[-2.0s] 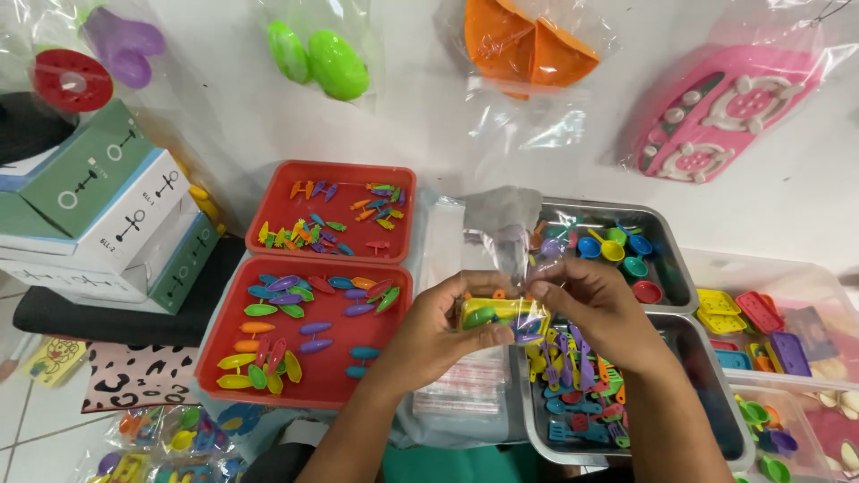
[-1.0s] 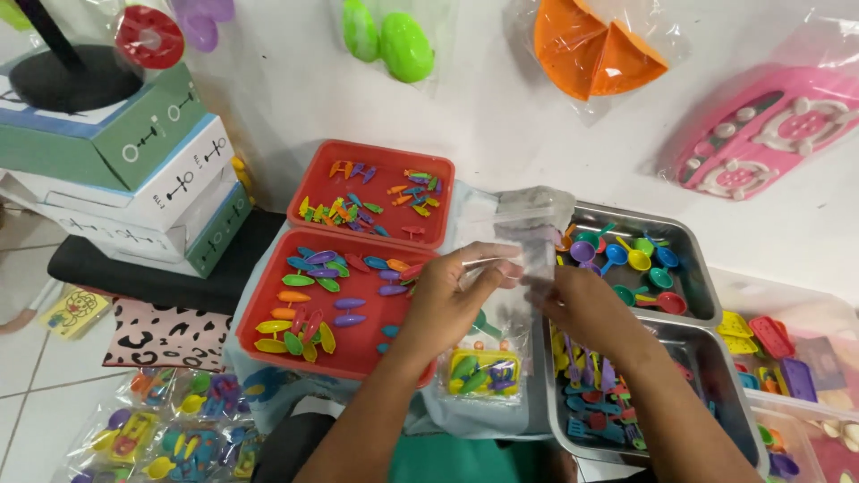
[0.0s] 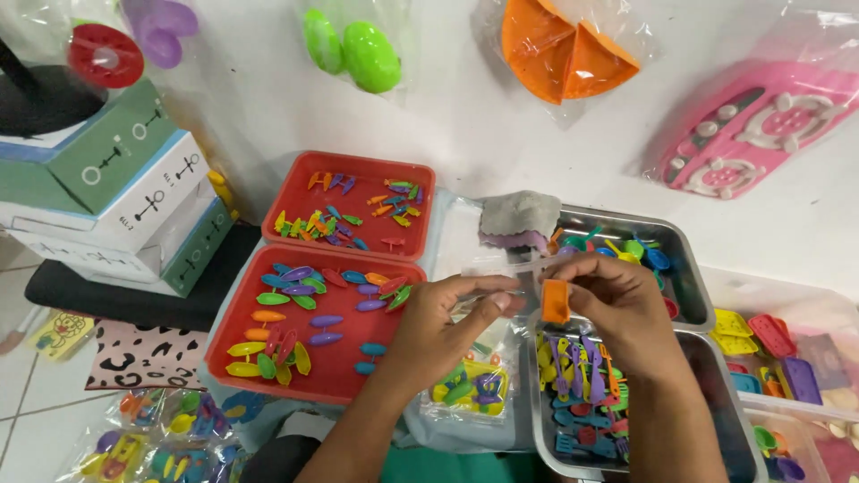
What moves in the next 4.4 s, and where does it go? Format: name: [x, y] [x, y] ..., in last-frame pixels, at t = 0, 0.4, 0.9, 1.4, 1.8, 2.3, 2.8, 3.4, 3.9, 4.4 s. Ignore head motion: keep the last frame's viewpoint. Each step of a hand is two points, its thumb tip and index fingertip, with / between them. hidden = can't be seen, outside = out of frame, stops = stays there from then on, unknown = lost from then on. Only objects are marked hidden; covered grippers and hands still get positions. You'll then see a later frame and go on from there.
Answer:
clear zip bag of small toys: [476, 346] [482, 338] [480, 345] [485, 347] [483, 349] [488, 342] [571, 313] [567, 305] [560, 286] [544, 265]
orange toy pot: [554, 301] [565, 272] [532, 277] [526, 295] [513, 305] [502, 305] [587, 300] [542, 317] [526, 318] [490, 297]
left hand: [501, 303]/[513, 286] [504, 292]/[509, 280] [512, 303]/[509, 282] [526, 327]/[525, 284] [512, 313]/[518, 275] [491, 283]/[513, 274] [527, 405]/[551, 356] [545, 371]/[556, 334] [546, 347]/[547, 318] [518, 327]/[518, 298]
right hand: [562, 294]/[560, 280] [584, 277]/[597, 265] [548, 295]/[562, 288] [540, 311]/[546, 298] [526, 321]/[530, 277] [523, 338]/[559, 244] [573, 324]/[575, 280] [580, 304]/[579, 279] [556, 300]/[558, 283] [573, 290]/[582, 240]

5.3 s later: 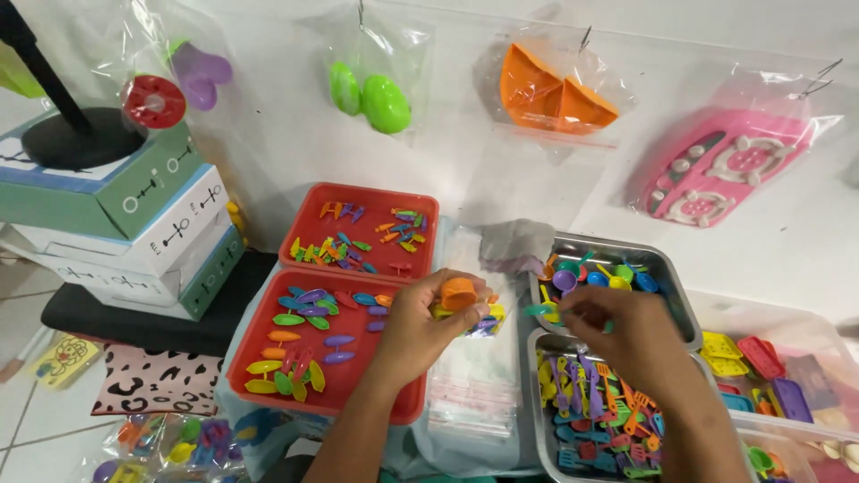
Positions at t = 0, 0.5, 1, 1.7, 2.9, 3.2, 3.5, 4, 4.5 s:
clear zip bag of small toys: [503, 248] [572, 306] [589, 322] [608, 320] [579, 323] [590, 303] [569, 294] [557, 290] [558, 291]
orange toy pot: [458, 293] [511, 337] [519, 345] [517, 350] [520, 349] [520, 335] [520, 333] [512, 324] [510, 327]
teal toy frying pan: [540, 310] [693, 294] [687, 311] [706, 292] [591, 344] [592, 321] [577, 319] [550, 310] [546, 309]
left hand: [481, 315]/[482, 293] [528, 359]/[526, 332] [538, 370]/[535, 344] [535, 376]/[533, 346] [540, 374]/[539, 350] [541, 358]/[541, 335] [542, 355]/[543, 331] [533, 347]/[532, 331] [533, 345]/[527, 336]
right hand: [566, 332]/[562, 316] [763, 322]/[791, 306] [718, 313]/[744, 286] [739, 305]/[769, 293] [715, 317]/[701, 285] [630, 321]/[640, 266] [591, 311]/[593, 299] [570, 330]/[578, 297] [592, 309]/[594, 280]

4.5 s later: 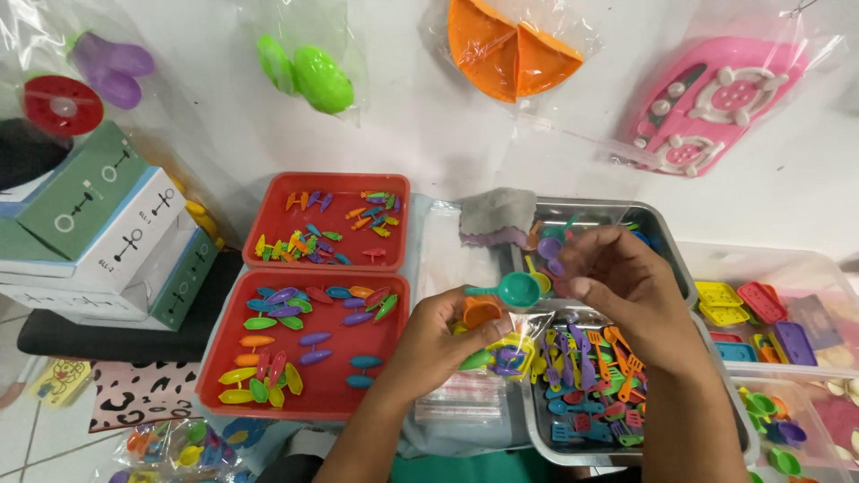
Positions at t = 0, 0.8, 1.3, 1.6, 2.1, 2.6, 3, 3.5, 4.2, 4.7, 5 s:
clear zip bag of small toys: [530, 268] [523, 261] [496, 259] [490, 278] [488, 289] [537, 326] [545, 320] [518, 294] [487, 271] [515, 279] [507, 276]
orange toy pot: [482, 313] [477, 305] [473, 312] [468, 307] [469, 299] [513, 332] [515, 320] [487, 286] [461, 269] [490, 277] [496, 259]
teal toy frying pan: [518, 290] [520, 317] [511, 315] [508, 310] [509, 306] [564, 331] [563, 319] [529, 279] [499, 261] [528, 273] [520, 253]
left hand: [506, 330]/[501, 320] [493, 314]/[500, 292] [464, 279]/[476, 267] [462, 276]/[453, 265] [453, 274]/[443, 281] [524, 368]/[516, 298] [525, 361]/[528, 342] [510, 320]/[511, 301] [490, 300]/[484, 280] [508, 320]/[501, 290] [484, 292]/[502, 253]
right hand: [567, 285]/[568, 253] [547, 291]/[539, 277] [544, 296]/[539, 277] [536, 296]/[562, 241] [534, 294]/[537, 289] [578, 272]/[582, 279] [586, 261]/[582, 258] [540, 305]/[526, 282] [549, 329]/[535, 293] [538, 327]/[534, 277] unknown

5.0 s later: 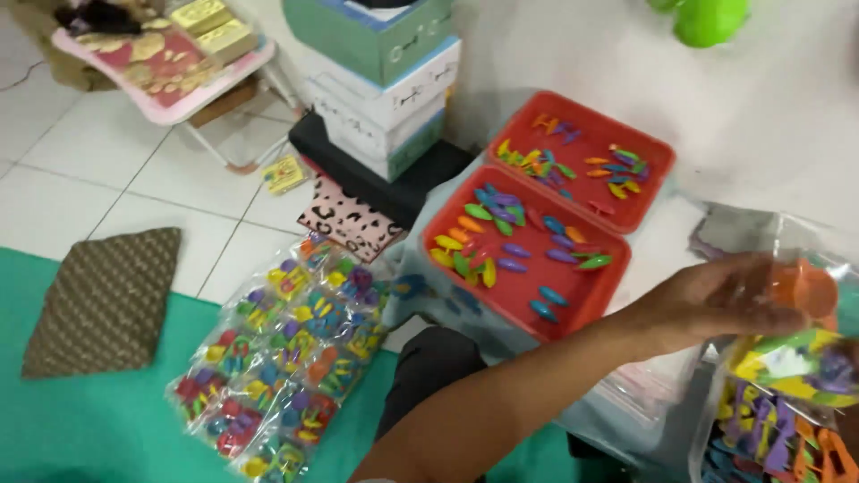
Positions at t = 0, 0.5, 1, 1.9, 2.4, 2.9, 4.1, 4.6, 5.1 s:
clear zip bag of small toys: [805, 315] [761, 306] [735, 332] [804, 302] [320, 244] [332, 326] [366, 322] [329, 335] hidden
orange toy pot: [803, 291] [731, 274] [745, 274] [771, 274] [293, 258] [314, 325] [351, 322] hidden hidden
teal toy frying pan: [850, 302] [785, 292] [805, 293] [840, 295] [326, 230] [327, 308] [362, 314] hidden hidden
left hand: [777, 317]/[798, 288] [729, 276]/[738, 275] [754, 287]/[787, 281] [809, 341]/[793, 301] [323, 278]/[318, 251] [325, 325]/[324, 326] [363, 322]/[346, 334] [330, 321]/[300, 333] [431, 150]/[416, 132]

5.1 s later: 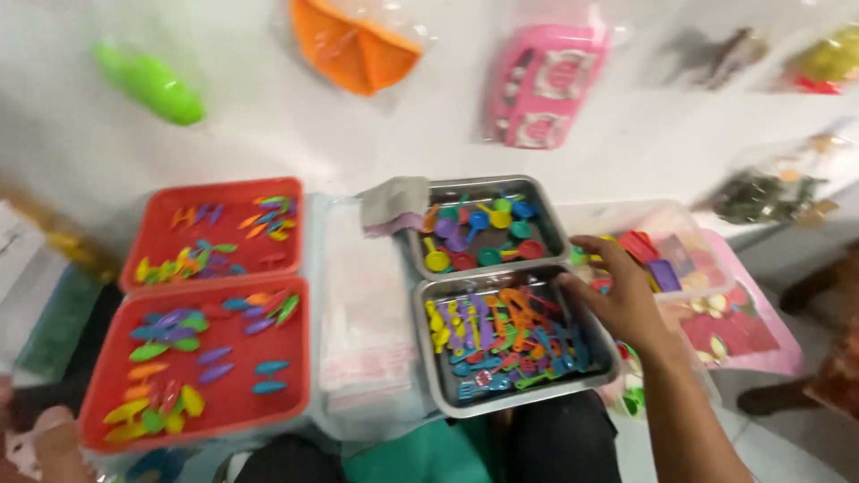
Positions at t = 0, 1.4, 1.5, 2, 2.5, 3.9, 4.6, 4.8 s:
yellow toy stove with purple burners: hidden [641, 272] [656, 270] [375, 315] [313, 310] hidden [366, 368] [356, 328]
grey and purple cloth: [395, 205] [395, 205] [395, 205] [395, 205] [412, 224] [378, 313] [394, 308] [409, 304]
left hand: [27, 352]/outside [387, 358]/[381, 309] [407, 336]/[400, 289] [357, 281]/[386, 253] [257, 278]/[316, 245] [288, 297]/[387, 273] [335, 302]/[406, 315] [328, 308]/[397, 286]
right hand: [566, 283]/[573, 241] [664, 293]/[655, 272] [668, 282]/[677, 279] [417, 276]/[407, 247] [413, 241]/[431, 242] [376, 375]/[352, 344] [396, 347]/[374, 315] [414, 336]/[393, 302]

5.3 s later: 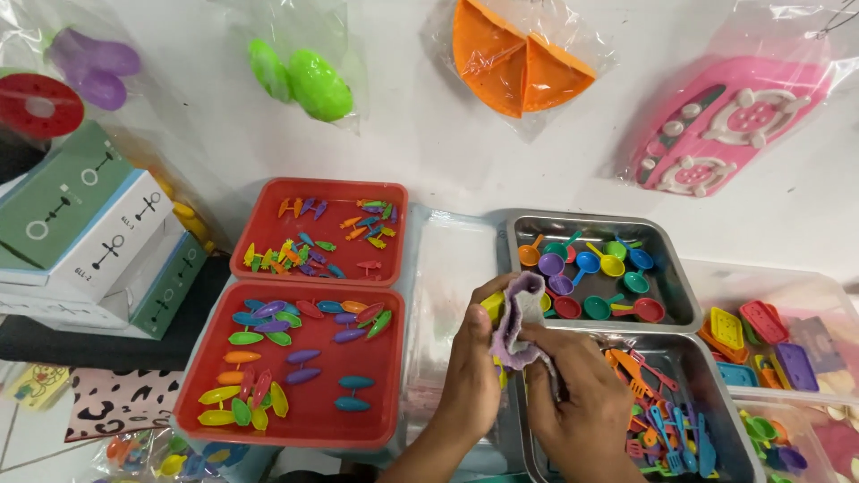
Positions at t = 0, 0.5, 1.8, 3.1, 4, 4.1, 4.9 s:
yellow toy stove with purple burners: [494, 329] [470, 306] [479, 314] [507, 352] [484, 323] [477, 322] [510, 337]
grey and purple cloth: [521, 322] [489, 357] [485, 381] [538, 324] [530, 338] [521, 338] [539, 320]
left hand: [471, 310]/[521, 276] [427, 303]/[478, 259] [412, 306]/[483, 265] [532, 330]/[543, 328] [463, 284]/[508, 269] [448, 282]/[492, 261] [494, 311]/[531, 293]
right hand: [539, 365]/[527, 330] [504, 405]/[494, 372] [497, 407]/[484, 369] [561, 367]/[543, 318] [532, 372]/[522, 335] [528, 371]/[516, 339] [531, 344]/[533, 324]

